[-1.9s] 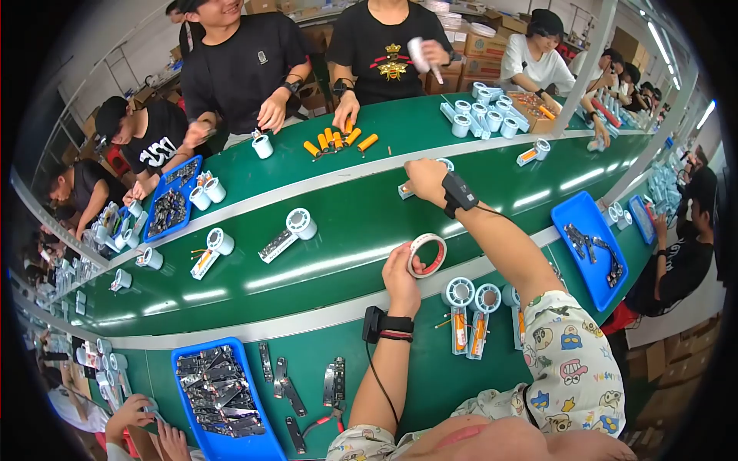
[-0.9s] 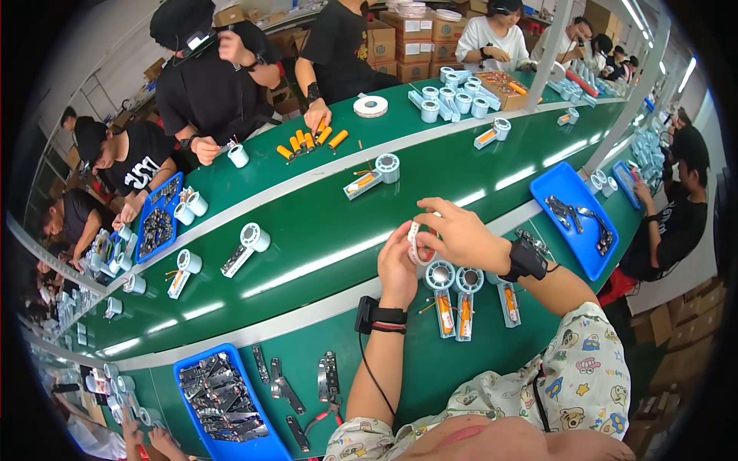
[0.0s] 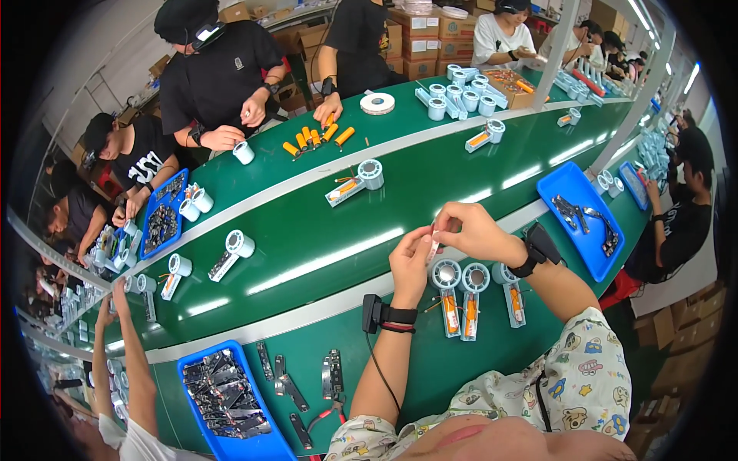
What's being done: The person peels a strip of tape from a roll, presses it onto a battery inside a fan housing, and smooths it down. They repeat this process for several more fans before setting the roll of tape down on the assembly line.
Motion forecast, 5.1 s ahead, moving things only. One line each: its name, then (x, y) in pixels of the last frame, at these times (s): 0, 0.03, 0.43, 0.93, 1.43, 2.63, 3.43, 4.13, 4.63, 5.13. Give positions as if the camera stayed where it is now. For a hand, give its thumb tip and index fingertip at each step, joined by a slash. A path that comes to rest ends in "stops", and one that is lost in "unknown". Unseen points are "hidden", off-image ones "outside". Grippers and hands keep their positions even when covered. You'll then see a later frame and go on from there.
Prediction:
thin, nearly used-up tape roll with red core: (436, 235) (436, 235) (431, 242) (428, 238) (414, 241) (406, 234) (409, 232) stops
large full white tape roll with red print: hidden hidden (406, 36) (408, 119) (447, 205) (408, 388) (396, 392) (401, 394) (403, 397) (405, 398)
left hand: (430, 237)/(428, 226) (430, 237)/(428, 226) (420, 237)/(418, 229) (404, 232)/(405, 227) (391, 236)/(393, 231) (382, 228)/(385, 224) (390, 225)/(394, 219) stops
right hand: (439, 237)/(444, 232) (438, 235)/(443, 231) (433, 243)/(436, 233) (435, 138)/(434, 106) (465, 206)/(469, 162) (462, 203)/(459, 181) (401, 160)/(403, 152) (395, 161)/(396, 160) (383, 178)/(382, 173) (413, 233)/(408, 220)

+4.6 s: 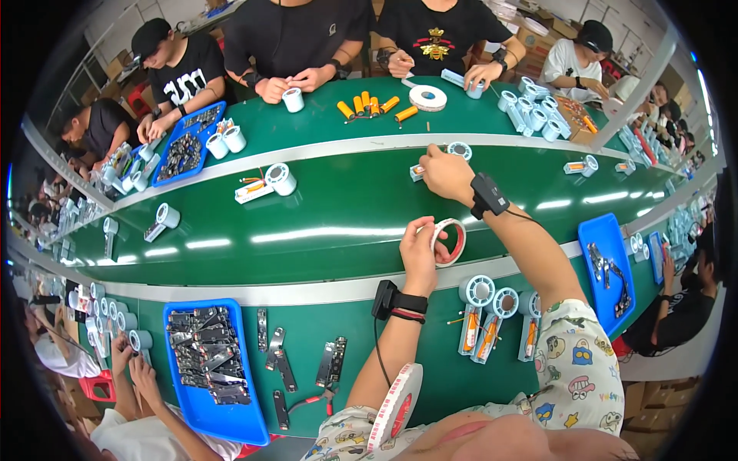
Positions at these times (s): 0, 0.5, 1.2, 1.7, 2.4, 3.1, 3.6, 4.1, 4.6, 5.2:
thin, nearly used-up tape roll with red core: (447, 242) (448, 241) (468, 222) (476, 228) (486, 248) (467, 233) (466, 235) (458, 233) (437, 221) (429, 217)
left hand: (429, 224)/(435, 220) (432, 224)/(434, 214) (470, 243)/(465, 228) (469, 248)/(472, 238) (471, 245)/(479, 246) (462, 239)/(466, 239) (466, 240)/(468, 238) (459, 238)/(462, 237) (436, 229)/(443, 219) (436, 230)/(437, 215)
right hand: (430, 172)/(430, 166) (453, 241)/(451, 225) (481, 245)/(483, 233) (484, 249)/(491, 245) (485, 249)/(489, 235) (542, 173)/(546, 161) (512, 163)/(515, 155) (508, 159)/(507, 155) (473, 188)/(469, 172) (450, 234)/(449, 225)

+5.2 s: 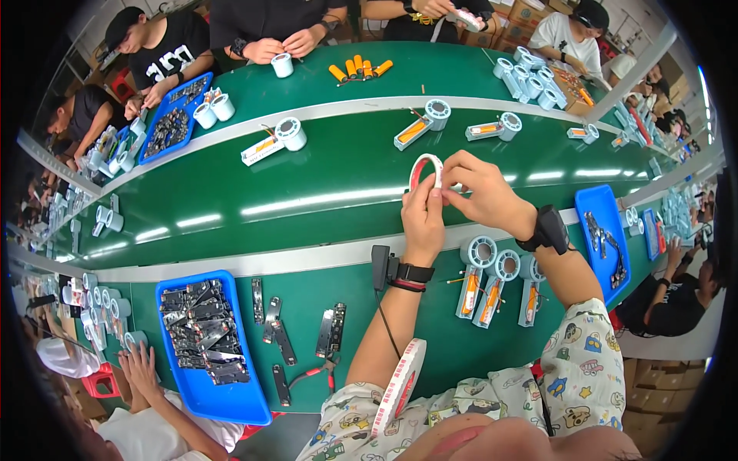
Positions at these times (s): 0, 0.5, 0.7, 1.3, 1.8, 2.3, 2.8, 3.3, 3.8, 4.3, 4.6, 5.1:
thin, nearly used-up tape roll with red core: (426, 176) (438, 174) (424, 175) (408, 175) (396, 184) (390, 182) (419, 172) (443, 182) (528, 228) (548, 251) stops
large full white tape roll with red print: (399, 387) (402, 387) (409, 389) (411, 387) (409, 385) (406, 379) (399, 375) (389, 372) (412, 378) (445, 390) (446, 387) (452, 380)
left hand: (433, 190)/(433, 176) (421, 181)/(433, 169) (407, 176)/(419, 165) (400, 178)/(410, 168) (385, 179)/(394, 171) (387, 173)/(397, 167) (411, 176)/(417, 164) (443, 185)/(442, 173) (527, 230)/(523, 216) (545, 269)/(546, 247) (540, 271)/(542, 250) (544, 261)/(545, 248)
right hand: (448, 194)/(447, 184) (436, 196)/(440, 183) (398, 137)/(407, 114) (362, 137)/(369, 127) (347, 138)/(351, 135) (374, 151)/(372, 143) (432, 191)/(425, 178) (460, 201)/(462, 191) (534, 252)/(543, 243) (545, 277)/(556, 273) (550, 277)/(558, 273) (555, 267)/(563, 265)

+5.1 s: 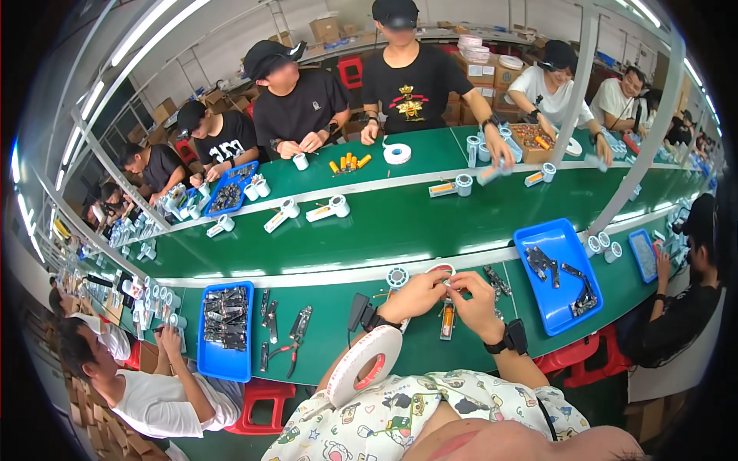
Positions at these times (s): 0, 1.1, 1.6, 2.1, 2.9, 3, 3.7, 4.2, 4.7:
thin, nearly used-up tape roll with red core: (442, 277) (437, 276) (435, 277) (444, 282) (360, 255) (361, 257) (362, 257) (346, 262) (350, 260)
large full white tape roll with red print: (364, 365) (368, 364) (364, 363) (361, 363) (352, 365) (351, 366) (355, 363) (347, 360) (345, 360)
left hand: (443, 285)/(452, 277) (446, 284)/(451, 276) (443, 284)/(447, 275) (439, 284)/(449, 277) (354, 264)/(359, 254) (357, 264)/(360, 254) (367, 262)/(366, 253) (355, 264)/(351, 257) (358, 266)/(354, 258)
right hand: (450, 288)/(456, 286) (451, 287)/(451, 278) (448, 288)/(449, 283) (448, 287)/(448, 282) (394, 203)/(398, 195) (381, 200)/(385, 192) (369, 200)/(373, 192) (358, 236)/(352, 231) (361, 269)/(357, 260)

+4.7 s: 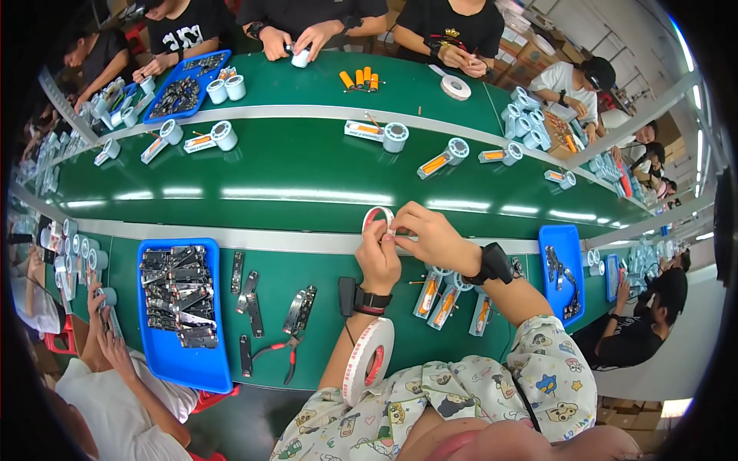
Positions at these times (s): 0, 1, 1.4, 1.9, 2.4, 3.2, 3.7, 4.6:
thin, nearly used-up tape roll with red core: (378, 224) (393, 224) (393, 223) (394, 220) (392, 213) (410, 256) (435, 244) (402, 216)
large full white tape roll with red print: (368, 361) (370, 362) (370, 361) (367, 357) (353, 329) (351, 344) (367, 360) (320, 337)
left hand: (385, 232)/(380, 219) (388, 230)/(388, 221) (390, 230)/(389, 221) (386, 224)/(385, 216) (382, 222)/(382, 216) (405, 256)/(401, 242) (450, 260)/(438, 227) (399, 215)/(403, 195)
right hand: (398, 241)/(395, 228) (401, 162)/(406, 152) (391, 162)/(393, 152) (389, 154)/(391, 144) (446, 305)/(445, 300) (434, 316)/(432, 311) (446, 271)/(450, 251) (407, 221)/(410, 213)

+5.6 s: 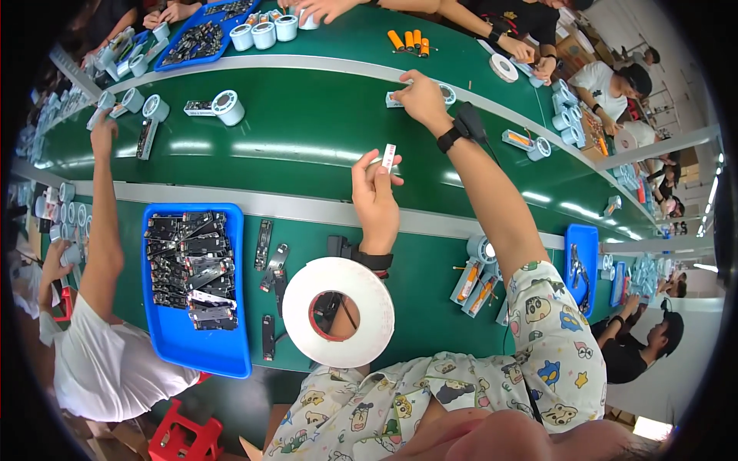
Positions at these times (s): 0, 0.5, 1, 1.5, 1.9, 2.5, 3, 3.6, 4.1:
thin, nearly used-up tape roll with red core: (387, 160) (399, 158) (466, 195) (474, 207) (480, 205) (422, 173) (435, 173) (459, 172) (479, 194)
large full white tape roll with red print: (338, 312) (336, 309) (362, 324) (365, 328) (357, 321) (339, 280) (334, 274) (328, 285) (343, 290)
left hand: (382, 167)/(378, 152) (395, 171)/(385, 149) (467, 211)/(466, 181) (470, 221)/(481, 193) (459, 209)/(464, 188) (414, 182)/(413, 166) (414, 170)/(412, 152) (458, 183)/(458, 161) (489, 216)/(495, 188)
right hand: (396, 96)/(405, 85) (423, 141)/(417, 129) (478, 218)/(480, 204) (484, 224)/(490, 216) (482, 220)/(489, 207) (457, 110)/(466, 100) (457, 102)/(464, 93) (473, 195)/(472, 174) (496, 217)/(502, 210)

